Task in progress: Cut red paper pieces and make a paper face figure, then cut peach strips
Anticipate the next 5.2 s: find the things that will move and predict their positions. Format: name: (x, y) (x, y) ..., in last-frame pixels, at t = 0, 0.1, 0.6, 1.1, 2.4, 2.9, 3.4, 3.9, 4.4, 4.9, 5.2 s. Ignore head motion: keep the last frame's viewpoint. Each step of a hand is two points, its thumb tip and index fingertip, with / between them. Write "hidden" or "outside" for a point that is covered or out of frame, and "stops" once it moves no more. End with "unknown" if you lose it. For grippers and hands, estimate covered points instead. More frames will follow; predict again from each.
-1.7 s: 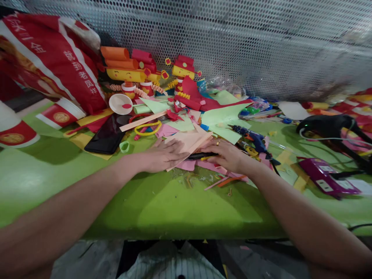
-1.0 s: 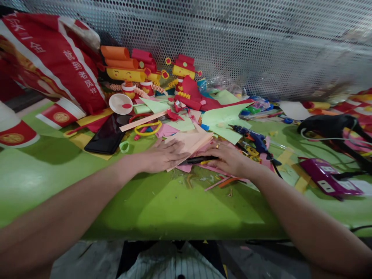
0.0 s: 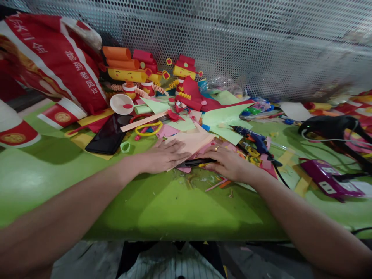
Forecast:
black utility knife: (201, 161) (201, 161) (200, 162) (200, 162) (197, 162) (196, 164) (195, 167) (214, 157) (223, 157) hidden hidden
long peach paper sheet: (190, 143) (190, 143) (189, 142) (188, 141) (189, 142) (190, 141) (176, 142) (176, 142) (176, 142) (173, 147) (174, 150)
narrow peach paper strip: hidden hidden hidden (191, 151) (192, 152) (192, 153) (193, 142) (155, 106) (166, 122) (136, 94) (133, 97)
right hand: (205, 165)/(196, 161) (205, 165)/(195, 161) (204, 166)/(196, 161) (205, 166)/(197, 161) (201, 165)/(191, 160) (200, 166)/(190, 162) (202, 169)/(192, 165) (219, 161)/(208, 158) (218, 154)/(213, 140) (204, 158)/(194, 156) (204, 159)/(197, 158)

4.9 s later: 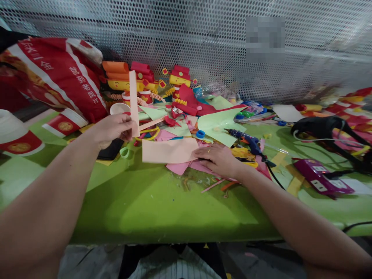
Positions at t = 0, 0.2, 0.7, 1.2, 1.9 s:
long peach paper sheet: (170, 151) (171, 154) (172, 154) (174, 153) (178, 154)
narrow peach paper strip: (134, 104) (132, 107) (140, 118) (136, 121) (136, 121)
left hand: (136, 127)/(136, 130) (131, 129)/(128, 132) (126, 127)/(124, 127) (179, 174)/(172, 168) (171, 166)/(169, 169)
right hand: (200, 161)/(191, 159) (200, 162)/(193, 161) (197, 161)/(196, 162) (198, 160)/(195, 162) (207, 149)/(201, 147)

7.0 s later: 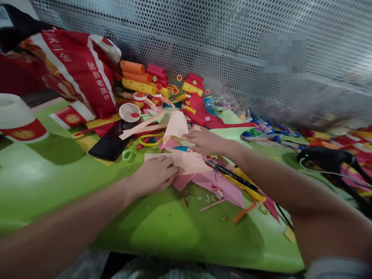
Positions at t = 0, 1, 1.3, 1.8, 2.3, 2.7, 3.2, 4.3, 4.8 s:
wide peach paper sheet: (176, 127) (186, 143) stops
left hand: (173, 175)/(175, 175) (173, 178)/(172, 178) (170, 173)/(162, 179) (169, 172)/(161, 177) (168, 171)/(162, 176) (168, 170)/(161, 176) (167, 171)/(161, 175) (153, 177)/(163, 179) (166, 176)/(165, 174)
right hand: (189, 148)/(185, 144) (196, 181)/(193, 182) (197, 175)/(197, 179) (198, 173)/(199, 179) (199, 172)/(200, 178) (198, 173)/(199, 178) (198, 174)/(200, 180) (200, 175)/(197, 178) (200, 177)/(195, 174)

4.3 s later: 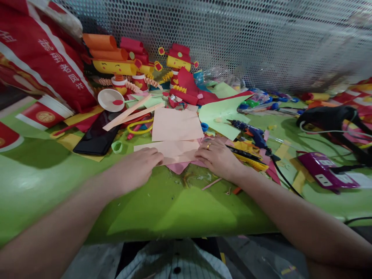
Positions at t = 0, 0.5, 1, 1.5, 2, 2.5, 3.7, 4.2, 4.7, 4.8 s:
left hand: (147, 166)/(160, 167) (161, 163)/(161, 161) (156, 165)/(148, 173) (151, 163)/(147, 171) (153, 163)/(147, 171) (155, 161)/(153, 161) (148, 170)/(173, 166) (156, 166)/(161, 168) (162, 162)/(164, 163) (159, 163)/(165, 162)
right hand: (198, 156)/(195, 160) (197, 158)/(193, 156) (198, 156)/(200, 161) (199, 155)/(201, 159) (200, 154)/(202, 159) (197, 155)/(200, 158) (202, 168)/(192, 168) (195, 160)/(190, 160) (203, 154)/(193, 158) (201, 154)/(193, 157)

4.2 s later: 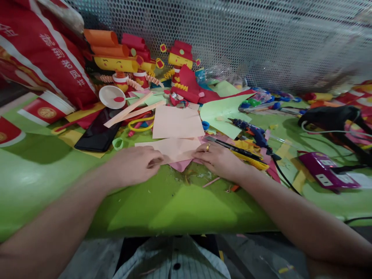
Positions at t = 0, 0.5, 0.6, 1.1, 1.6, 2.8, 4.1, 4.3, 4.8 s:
left hand: (156, 163)/(161, 165) (162, 160)/(165, 161) (159, 160)/(165, 160) (161, 164)/(165, 165) (164, 155)/(161, 160) (162, 155)/(172, 152) (133, 161)/(144, 167) (138, 160)/(145, 165) (163, 156)/(164, 156)
right hand: (196, 158)/(190, 158) (203, 153)/(193, 156) (201, 152)/(193, 155) (197, 154)/(192, 158) (196, 150)/(192, 152) (196, 149)/(193, 150) (197, 161)/(190, 161) (200, 158)/(192, 160) (203, 150)/(192, 151)

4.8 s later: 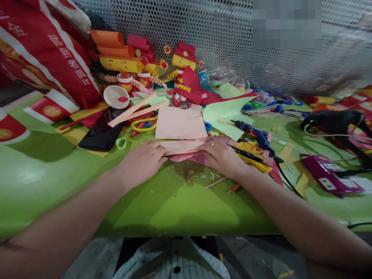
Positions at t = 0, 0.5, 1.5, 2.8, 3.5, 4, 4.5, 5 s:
left hand: (166, 156)/(166, 157) (163, 147)/(167, 148) (162, 153)/(172, 151) (191, 176)/(184, 153) (180, 171)/(172, 155) (157, 159)/(157, 163) (160, 155)/(162, 153) (157, 156)/(160, 155)
right hand: (205, 151)/(194, 152) (204, 146)/(192, 146) (184, 165)/(178, 155) (188, 164)/(182, 152) (195, 158)/(189, 150) (208, 152)/(199, 150) (209, 150)/(196, 147) (199, 152)/(194, 150)

